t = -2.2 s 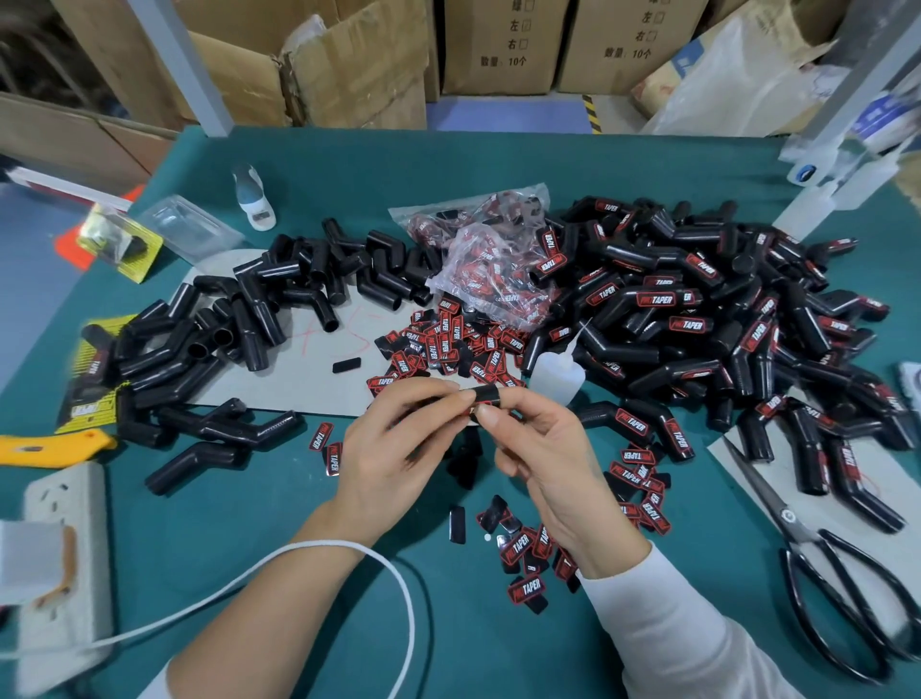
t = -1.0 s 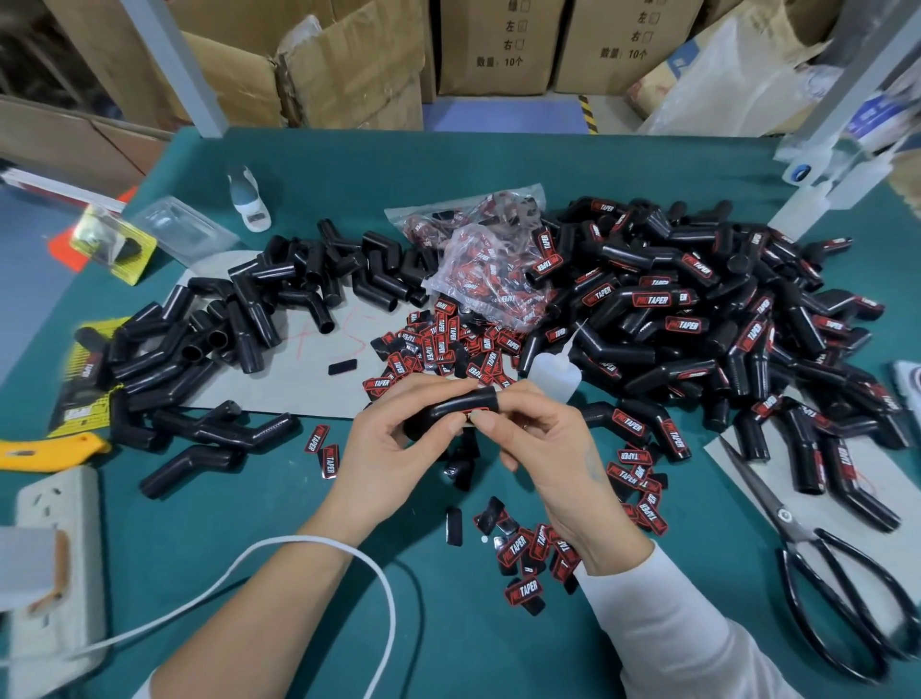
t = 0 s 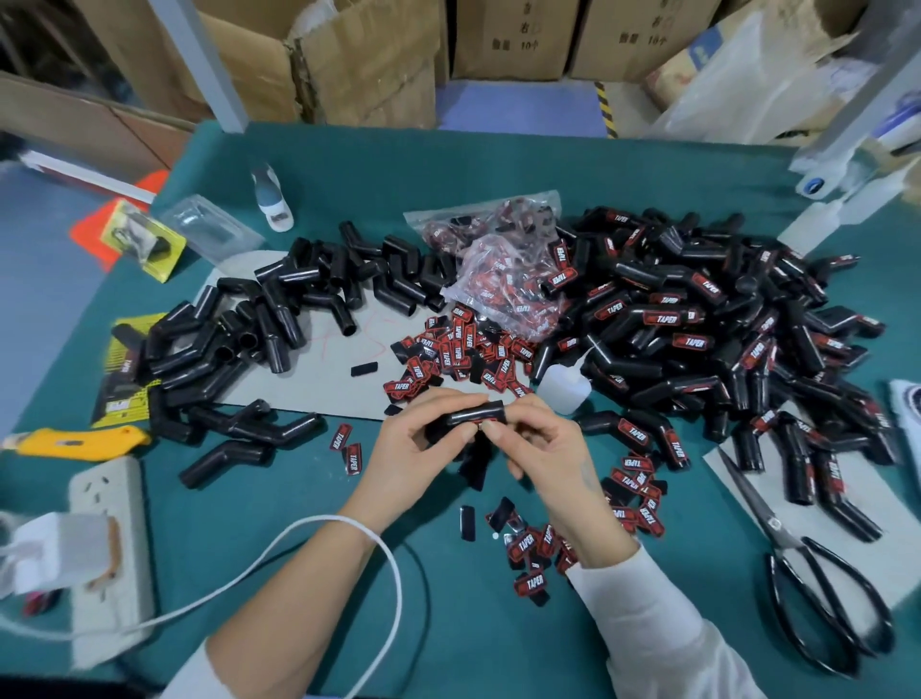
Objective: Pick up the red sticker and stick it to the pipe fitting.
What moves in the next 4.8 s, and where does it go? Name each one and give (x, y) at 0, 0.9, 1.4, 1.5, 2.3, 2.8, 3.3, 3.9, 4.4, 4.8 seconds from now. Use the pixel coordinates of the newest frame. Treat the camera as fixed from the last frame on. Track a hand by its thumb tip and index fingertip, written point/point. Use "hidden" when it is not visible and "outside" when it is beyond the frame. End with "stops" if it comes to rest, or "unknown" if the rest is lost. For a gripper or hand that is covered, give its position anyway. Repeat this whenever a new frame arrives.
black pipe fitting with red sticker: (462, 418) (471, 414) (473, 412) (473, 412) (471, 408) (478, 401) (475, 403) (479, 414) stops
left hand: (471, 426)/(482, 399) (477, 418)/(489, 398) (482, 416)/(491, 393) (482, 417)/(492, 391) (481, 413)/(493, 387) (485, 405)/(503, 378) (479, 402)/(501, 379) (487, 412)/(507, 382) (477, 403)/(505, 380) (480, 404)/(511, 386)
right hand: (487, 425)/(484, 423) (495, 424)/(496, 428) (505, 417)/(494, 422) (506, 414)/(493, 419) (509, 396)/(492, 412) (515, 391)/(501, 410) (506, 396)/(492, 411) (508, 398)/(502, 424) (505, 411)/(499, 442) (500, 415)/(488, 436)

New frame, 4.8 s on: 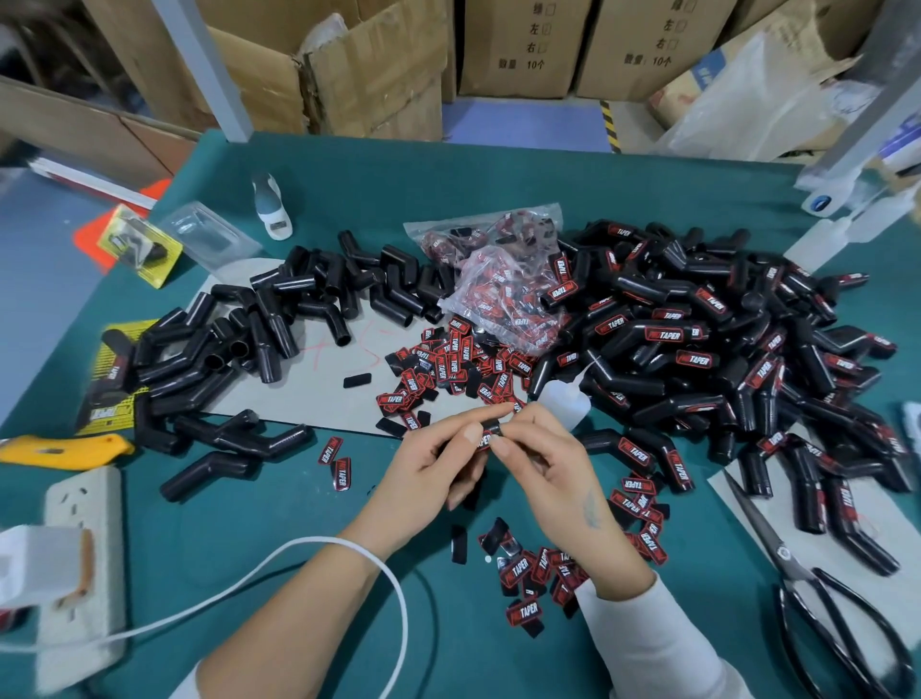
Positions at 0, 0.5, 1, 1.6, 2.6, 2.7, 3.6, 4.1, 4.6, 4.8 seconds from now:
left hand: (473, 420)/(506, 402) (473, 419)/(508, 408) (478, 425)/(512, 409) (491, 438)/(496, 404) (475, 431)/(479, 419) (475, 431)/(477, 418) (478, 439)/(476, 429) stops
right hand: (493, 433)/(480, 454) (486, 439)/(487, 458) (488, 440)/(490, 467) (509, 423)/(495, 448) (509, 434)/(496, 418) (511, 433)/(495, 418) (519, 430)/(492, 424) (517, 437)/(499, 426) (527, 437)/(496, 427) (527, 437)/(501, 427)

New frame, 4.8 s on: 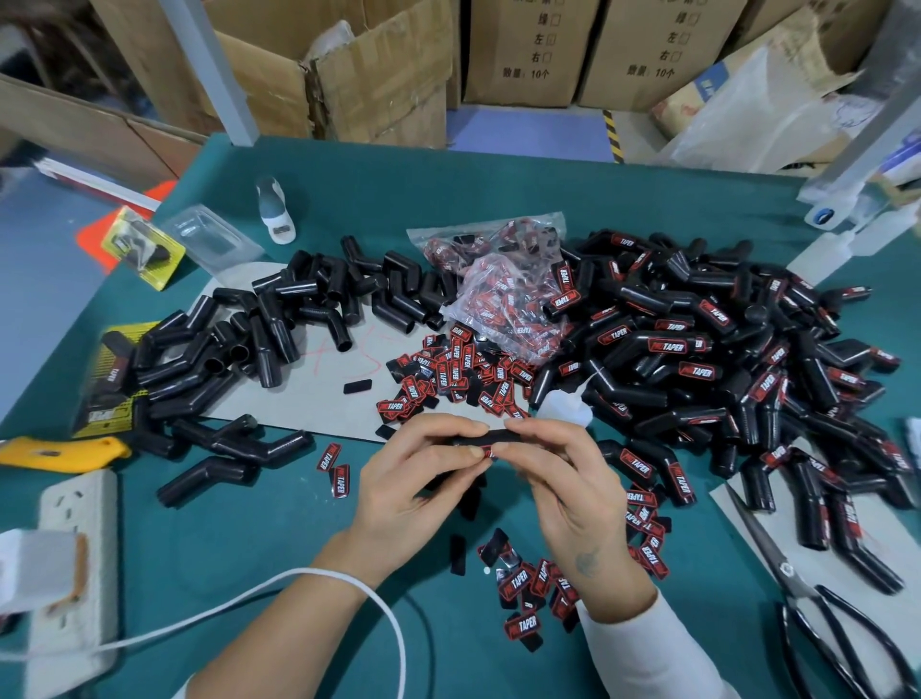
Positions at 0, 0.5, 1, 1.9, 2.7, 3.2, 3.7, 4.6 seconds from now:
black pipe fitting with red sticker: (471, 442) (468, 447) (468, 446) (466, 443) (456, 425) (453, 421) (456, 431) (469, 440)
left hand: (478, 450)/(479, 443) (480, 449)/(481, 440) (479, 447)/(479, 439) (480, 445)/(483, 430) (472, 422)/(475, 408) (465, 421)/(470, 406) (471, 433)/(468, 423) (475, 445)/(476, 425)
right hand: (528, 448)/(503, 437) (521, 446)/(511, 435) (522, 448)/(512, 435) (515, 443)/(503, 425) (495, 419)/(484, 405) (490, 417)/(480, 406) (496, 427)/(484, 413) (493, 438)/(482, 435)

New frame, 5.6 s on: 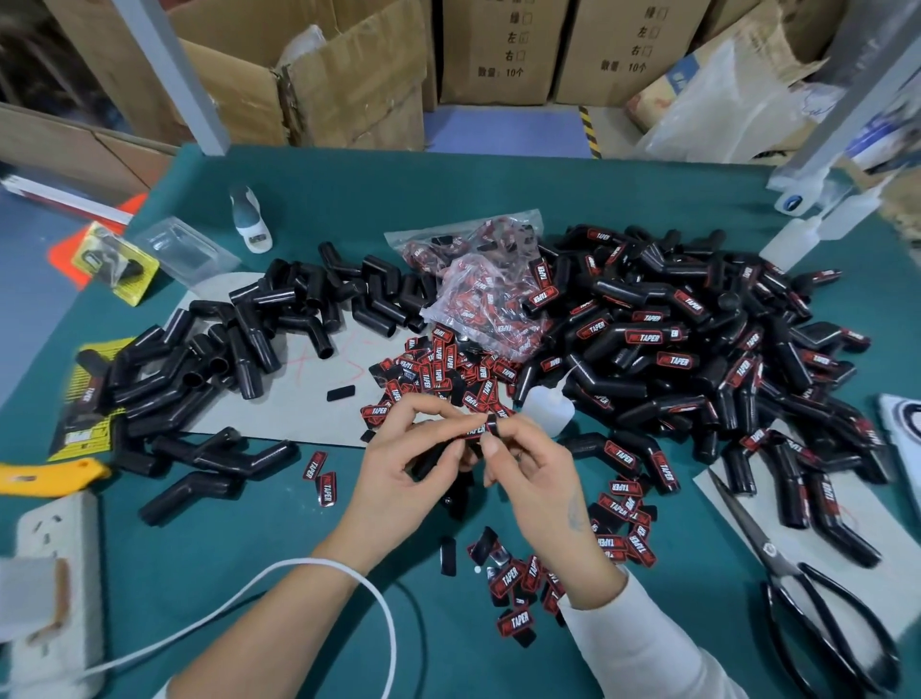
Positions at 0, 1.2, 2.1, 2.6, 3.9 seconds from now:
right hand: (482, 438)/(474, 447) (503, 428)/(477, 463) (507, 419)/(483, 490) (503, 423)/(462, 478) (488, 439)/(478, 491)

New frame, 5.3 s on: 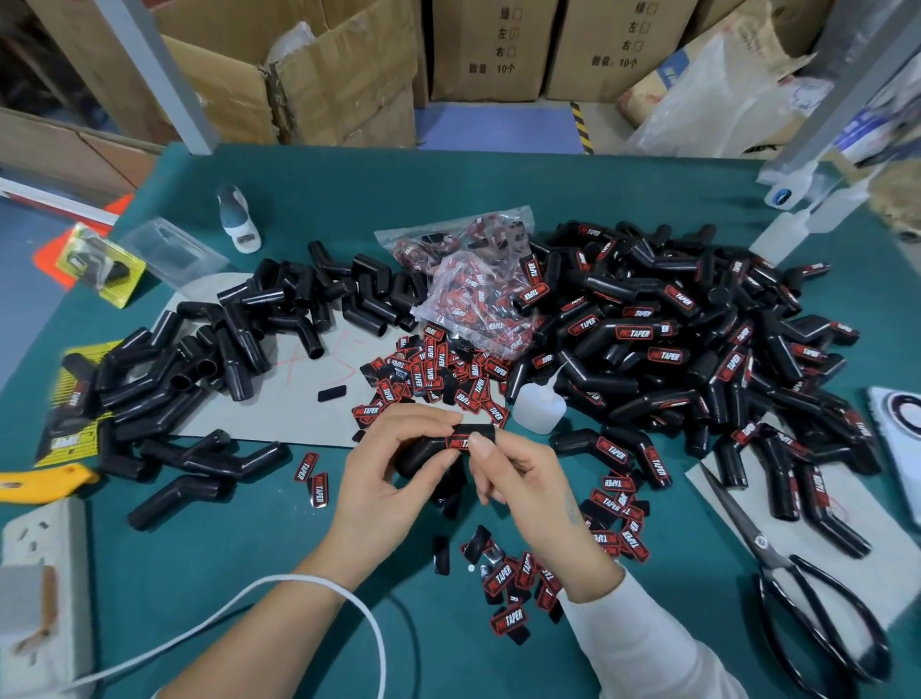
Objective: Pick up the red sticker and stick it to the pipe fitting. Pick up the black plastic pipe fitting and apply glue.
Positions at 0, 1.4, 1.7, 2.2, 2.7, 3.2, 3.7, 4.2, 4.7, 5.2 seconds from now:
black pipe fitting with red sticker: (448, 441) (684, 361) stops
plain black angled pipe fitting: (361, 317) (361, 317) (363, 322) (373, 398) (409, 438) (402, 444) (395, 453) (386, 446) (395, 404) (408, 421)
white squeeze glue bottle: (540, 406) (540, 406) (540, 406) (540, 406) (540, 402) (587, 397) (540, 410) (547, 409) (592, 394) (532, 431)
left hand: (455, 445)/(454, 425) (342, 393)/(349, 366) (343, 378)/(361, 318) (362, 369)/(384, 347) (425, 411)/(446, 386) (424, 421)/(431, 403) (415, 407)/(436, 427) (413, 415)/(423, 415) (392, 399)/(411, 362) (444, 440)/(441, 393)
right hand: (474, 431)/(481, 484) (740, 356)/(749, 365) (738, 363)/(764, 352) (574, 391)/(592, 367) (531, 417)/(549, 390) (576, 393)/(573, 366) (527, 409)/(535, 389) (534, 406)/(534, 375) (579, 405)/(587, 380) (530, 419)/(523, 408)

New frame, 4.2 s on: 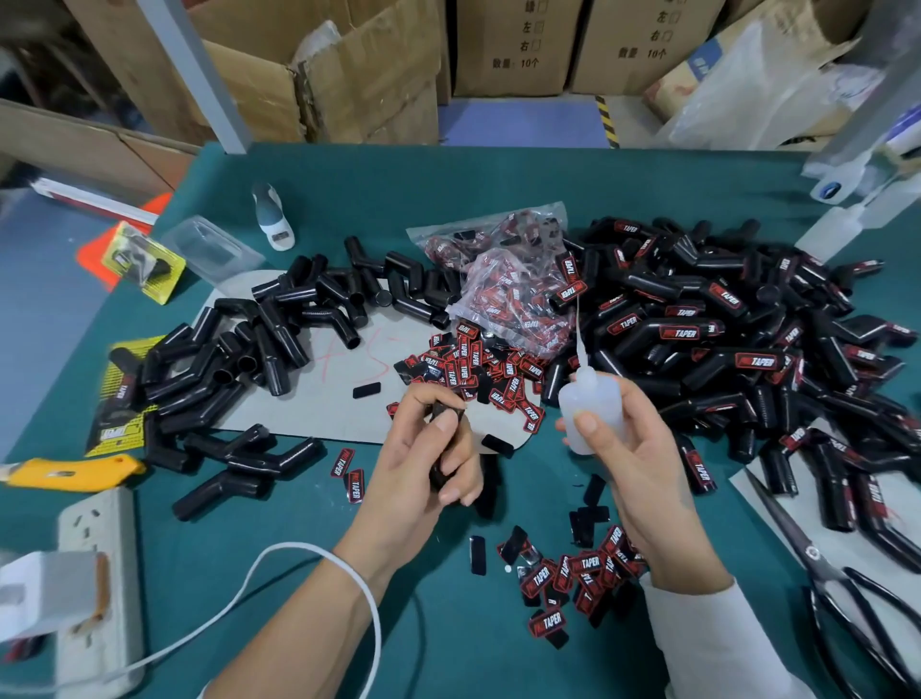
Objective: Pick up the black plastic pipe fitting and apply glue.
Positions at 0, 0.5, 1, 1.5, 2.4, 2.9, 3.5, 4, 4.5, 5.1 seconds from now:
plain black angled pipe fitting: (439, 445) (447, 403) (462, 421) (455, 432) (445, 400) (455, 405) stops
white squeeze glue bottle: (591, 409) (640, 396) (577, 433) (533, 439) (633, 417) (627, 427) (627, 429) stops
left hand: (455, 413)/(465, 414) (434, 397)/(451, 361) (486, 439)/(482, 392) (484, 428)/(488, 411) (437, 403)/(451, 356) (447, 409)/(456, 360) stops
right hand: (579, 407)/(576, 375) (626, 407)/(634, 381) (577, 420)/(566, 409) (515, 462)/(516, 418) (623, 410)/(620, 394) (610, 420)/(617, 401) (612, 421)/(619, 402) (611, 424)/(616, 406) stops

